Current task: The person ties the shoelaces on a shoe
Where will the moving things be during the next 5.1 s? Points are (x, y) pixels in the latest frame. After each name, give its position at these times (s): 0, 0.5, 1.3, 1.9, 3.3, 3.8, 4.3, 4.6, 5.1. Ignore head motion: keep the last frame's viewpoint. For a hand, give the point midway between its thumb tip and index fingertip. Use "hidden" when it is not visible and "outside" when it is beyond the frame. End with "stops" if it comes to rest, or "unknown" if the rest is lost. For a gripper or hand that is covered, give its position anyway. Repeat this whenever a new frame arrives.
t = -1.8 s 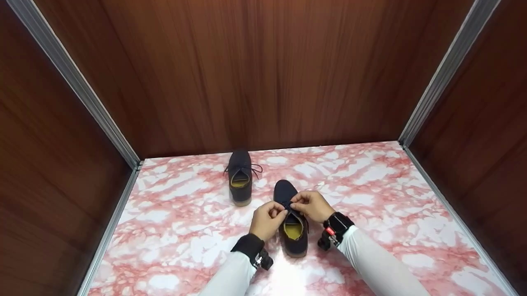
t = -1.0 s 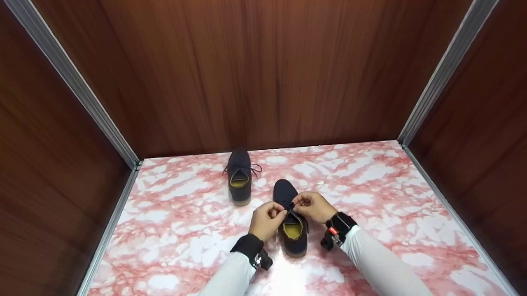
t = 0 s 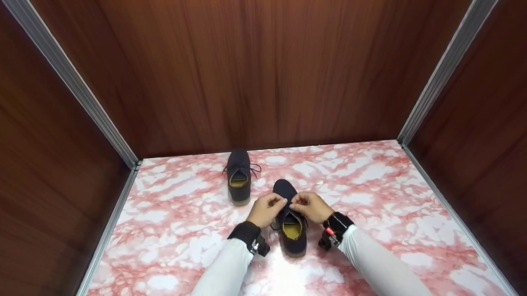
left hand: (290, 199) (286, 202) (286, 202) (278, 199) (262, 208) (263, 208) (263, 209) (263, 203) (260, 208)
right hand: (295, 204) (299, 204) (299, 222) (306, 205) (318, 197) (320, 199) (323, 196) (322, 192) (329, 198)

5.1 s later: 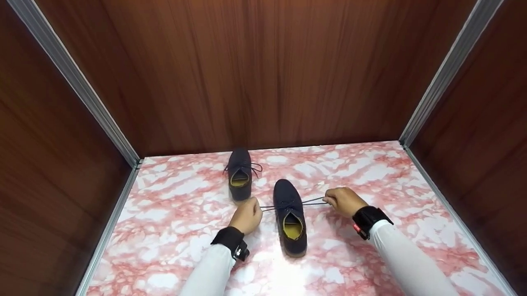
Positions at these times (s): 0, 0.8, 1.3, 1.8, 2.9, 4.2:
navy shoe with yellow lining: (290, 217) (290, 217) (290, 217) (290, 217) (286, 198) (278, 177)
dark shoelace: (290, 206) (290, 207) (289, 208) (289, 208) (285, 188) (277, 168)
left hand: (260, 208) (266, 214) (268, 221) (281, 228) (287, 206) (275, 184)
right hand: (330, 199) (328, 202) (321, 210) (313, 221) (300, 204) (291, 182)

